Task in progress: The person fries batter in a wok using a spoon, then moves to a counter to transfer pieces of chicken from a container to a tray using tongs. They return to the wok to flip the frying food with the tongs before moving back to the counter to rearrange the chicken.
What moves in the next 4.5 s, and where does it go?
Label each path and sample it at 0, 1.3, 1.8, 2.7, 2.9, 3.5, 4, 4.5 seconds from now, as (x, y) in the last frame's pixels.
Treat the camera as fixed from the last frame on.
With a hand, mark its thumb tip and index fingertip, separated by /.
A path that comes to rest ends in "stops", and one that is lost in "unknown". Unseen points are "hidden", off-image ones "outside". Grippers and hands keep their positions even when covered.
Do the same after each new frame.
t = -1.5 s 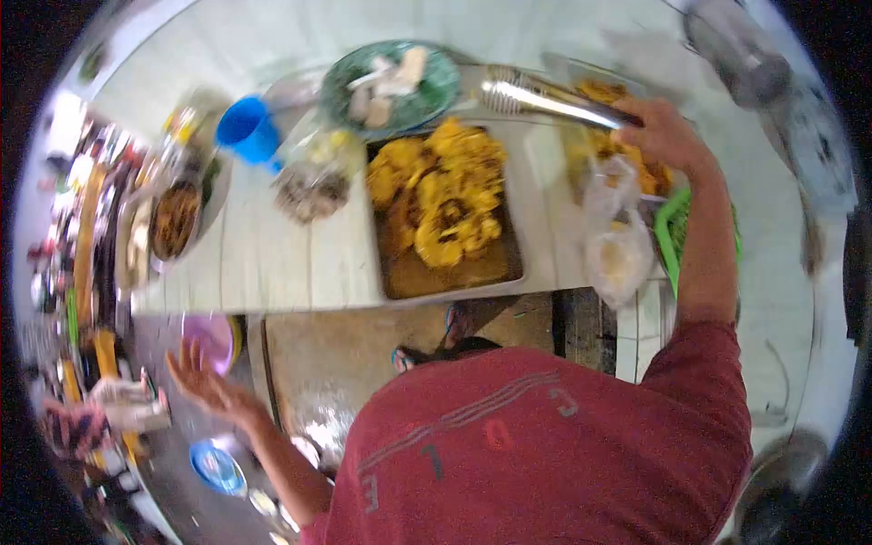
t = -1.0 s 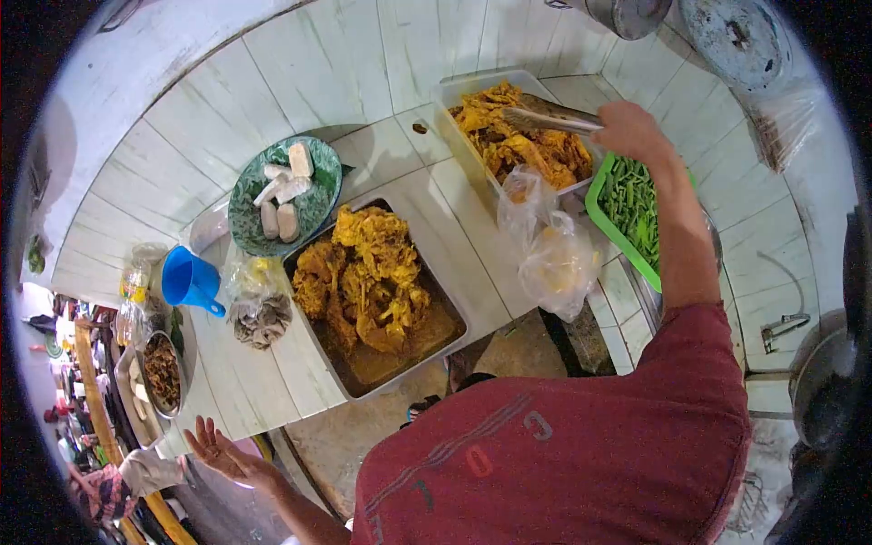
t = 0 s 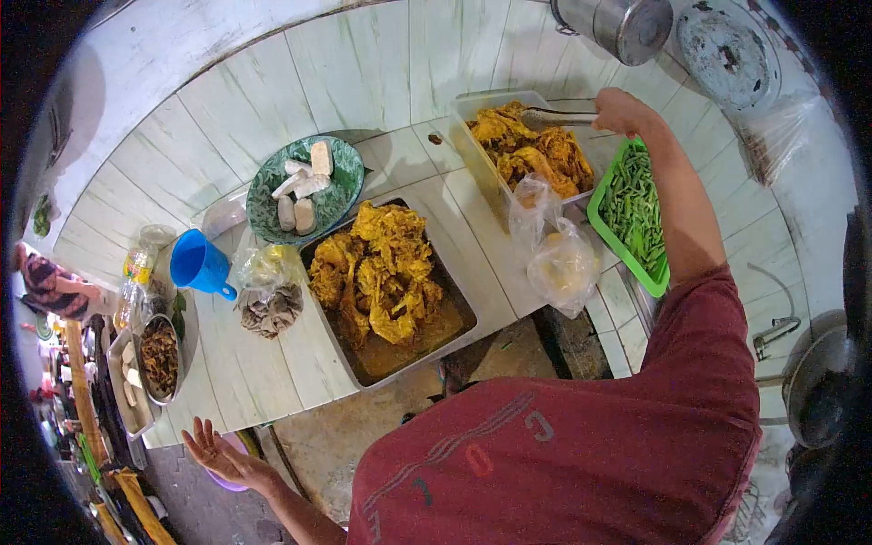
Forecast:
metal tongs: (559, 109) (420, 308) (365, 289) (411, 315) (406, 310) (400, 303) (381, 290) (393, 276)
large yellow marinated chicken piece: (396, 285) (396, 285) (394, 293) (388, 299) (389, 301) (389, 304) (388, 292) (393, 285)
left hand: (212, 439)/(185, 431) (207, 451)/(179, 443) (214, 443)/(184, 431) (211, 457)/(184, 445) (215, 457)/(187, 444) (217, 474)/(189, 461) (220, 489)/(192, 480) (240, 477)/(211, 467)
right hand: (602, 125)/(616, 126) (481, 317)/(492, 304) (410, 284)/(419, 275) (448, 323)/(467, 325) (444, 316)/(459, 315) (437, 319)/(449, 315) (413, 307)/(425, 307) (440, 295)/(450, 295)

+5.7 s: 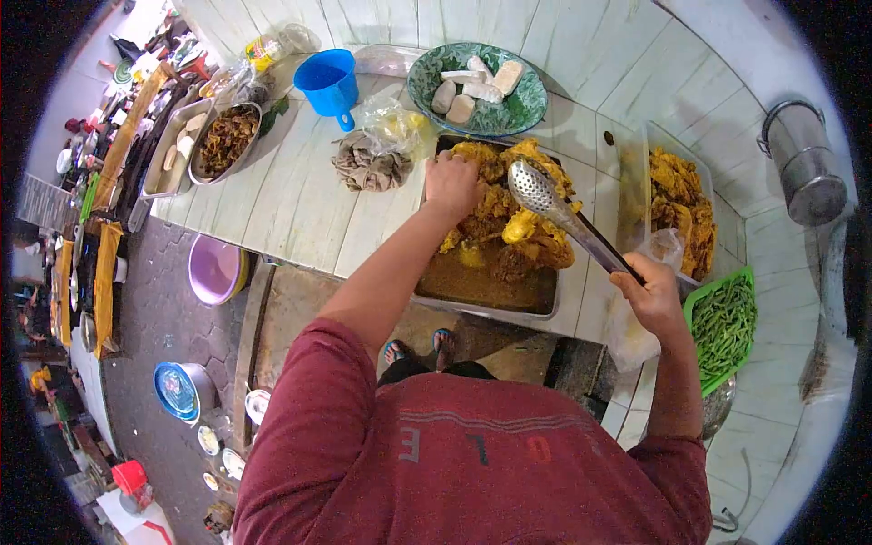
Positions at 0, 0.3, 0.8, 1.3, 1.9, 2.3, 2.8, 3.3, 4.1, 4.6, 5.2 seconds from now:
metal tongs: (572, 221) (585, 200) (485, 98) (132, 191) (65, 253) (60, 243) (57, 223) (54, 221) (66, 243) (73, 240) (69, 229)
large yellow marinated chicken piece: (535, 222) (542, 215) (465, 139) (179, 201) (99, 249) (86, 239) (74, 220) (67, 218) (79, 246) (86, 251) (87, 250)
slender yellow marinated chicken piece: (458, 198) (462, 197) (320, 206) (150, 386) (104, 409) (90, 398) (69, 360) (57, 320) (55, 279) (59, 259) (73, 246)
left hand: (481, 185)/(470, 170) (476, 184)/(461, 175) (312, 206)/(296, 203) (150, 387)/(142, 388) (100, 414)/(101, 419) (86, 402)/(88, 407) (67, 362)/(68, 366) (56, 323)/(56, 327) (56, 281)/(54, 283) (60, 260)/(59, 261) (75, 248)/(73, 248)
right hand: (615, 276)/(621, 273) (632, 258)/(639, 254) (578, 155)/(580, 140) (152, 195)/(156, 192) (72, 244)/(73, 237) (66, 235)/(67, 229) (62, 221)/(63, 218) (57, 216)/(58, 213) (69, 241)/(70, 238) (75, 238)/(77, 234) (70, 227)/(72, 223)

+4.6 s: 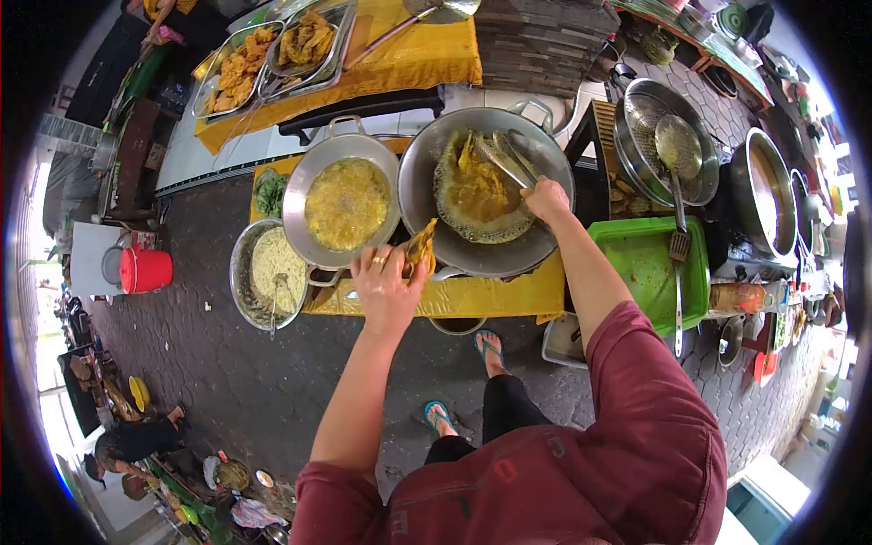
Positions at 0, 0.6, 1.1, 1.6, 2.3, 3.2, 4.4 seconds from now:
metal tongs: (511, 161) (575, 222) (502, 247) (350, 431) outside outside outside
slender yellow marinated chicken piece: (418, 249) (498, 227) hidden hidden hidden hidden hidden
left hand: (418, 262)/(406, 254) (494, 263)/(490, 236) (365, 520)/(350, 513) outside outside outside outside
right hand: (524, 190)/(539, 189) (590, 265)/(605, 266) (519, 282)/(535, 288) (347, 431)/(362, 436) outside outside outside

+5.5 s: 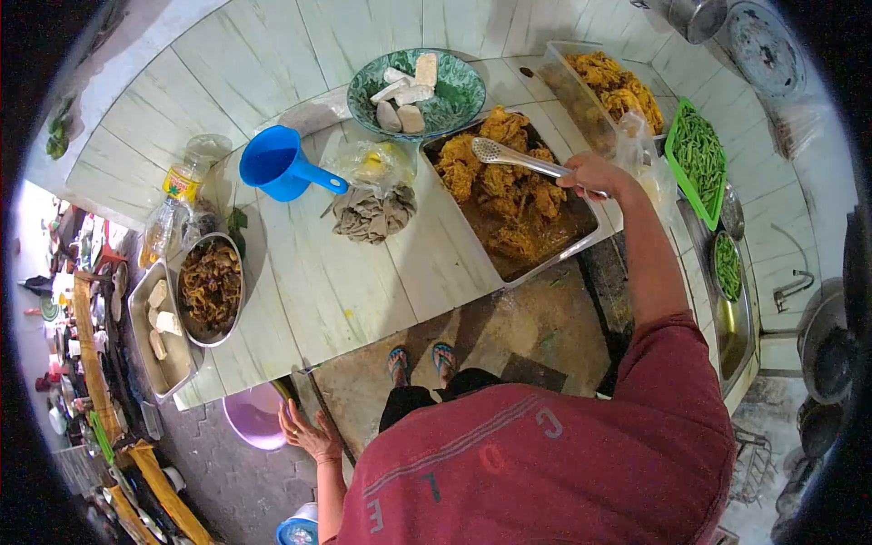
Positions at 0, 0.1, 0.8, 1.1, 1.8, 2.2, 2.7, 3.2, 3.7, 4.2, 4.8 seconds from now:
metal tongs: (525, 159) (524, 160) (512, 163) (551, 167) (563, 233) (563, 224) (548, 143) (568, 183) (526, 163) (576, 191) (236, 485)
small yellow marinated chicken piece: hidden hidden hidden hidden hidden hidden hidden (509, 149) (503, 152) (321, 344) (219, 475)
chunky yellow marinated chicken piece: (501, 132) (501, 132) (504, 131) (501, 135) (508, 130) (508, 130) (502, 129) (483, 137) hidden hidden hidden
right hand: (563, 186)/(573, 188) (560, 181)/(570, 184) (544, 188)/(552, 192) (581, 199)/(586, 205) (616, 260)/(614, 233) (611, 253)/(617, 234) (579, 172)/(593, 170) (614, 213)/(613, 184) (571, 200)/(576, 186) (602, 231)/(608, 236) (265, 499)/(267, 494)

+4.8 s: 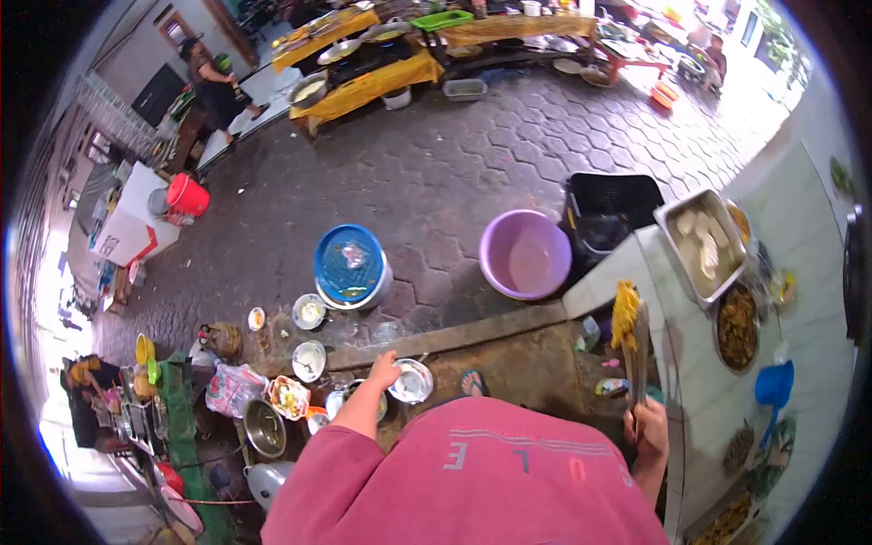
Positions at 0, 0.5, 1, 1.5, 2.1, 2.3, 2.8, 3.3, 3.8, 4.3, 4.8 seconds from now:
metal tongs: (638, 357) (517, 150) (444, 80) (436, 42) (410, 21) (403, 21) (400, 29) (397, 34) (398, 33) (398, 27) (438, 24)
small yellow marinated chicken piece: (625, 313) (491, 126) (427, 69) (427, 37) (400, 21) (396, 23) (396, 33) stops
left hand: (400, 372)/(395, 357) (382, 246)/(371, 240) (320, 296)/(322, 298) (301, 137)/(298, 138) (329, 108)/(325, 109) (328, 94)/(324, 97) (349, 82)/(343, 85) (360, 59)/(354, 63) stops
right hand: (638, 408)/(630, 402) (523, 170)/(523, 177) (443, 80)/(445, 83) (430, 41)/(431, 44) (405, 18)/(408, 18) (401, 18)/(404, 18) (402, 22)/(404, 22) (401, 25)/(402, 26) (402, 22)/(403, 23) (402, 20)/(406, 19) (435, 19)/(444, 18)

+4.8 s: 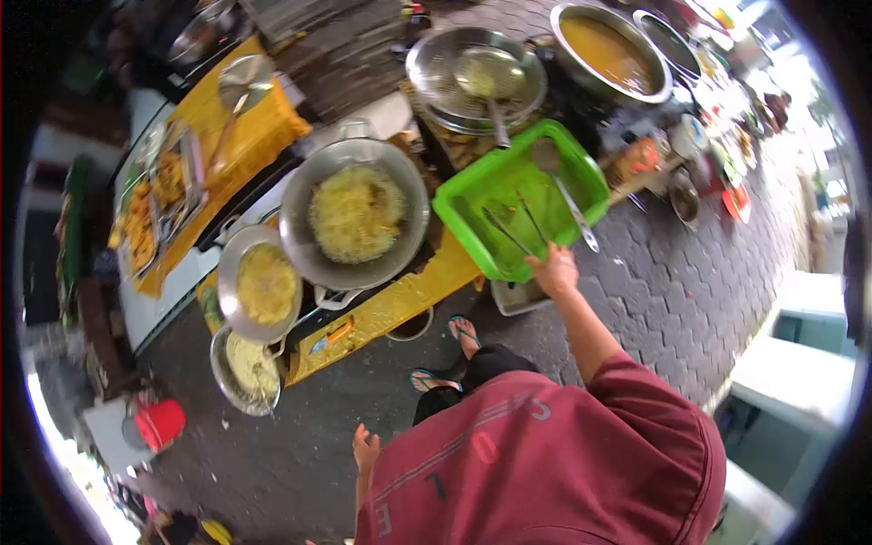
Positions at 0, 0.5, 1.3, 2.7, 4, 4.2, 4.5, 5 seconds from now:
slotted metal spatula: (565, 191) (569, 184) (288, 289) (245, 258) (277, 294) (277, 294) (264, 285) (276, 303)
left hand: (375, 439)/(362, 427) (359, 451)/(345, 441) (330, 499)/(321, 495) (296, 486)/(289, 480) (311, 498)/(304, 493) (302, 497)/(295, 492) (307, 497)/(299, 492) (314, 499)/(307, 493)
right hand: (536, 256)/(556, 242) (586, 218)/(595, 214) (307, 308)/(307, 294) (241, 255)/(246, 249) (273, 293)/(279, 283) (273, 297)/(280, 286) (262, 291)/(267, 284) (265, 296)/(267, 280)

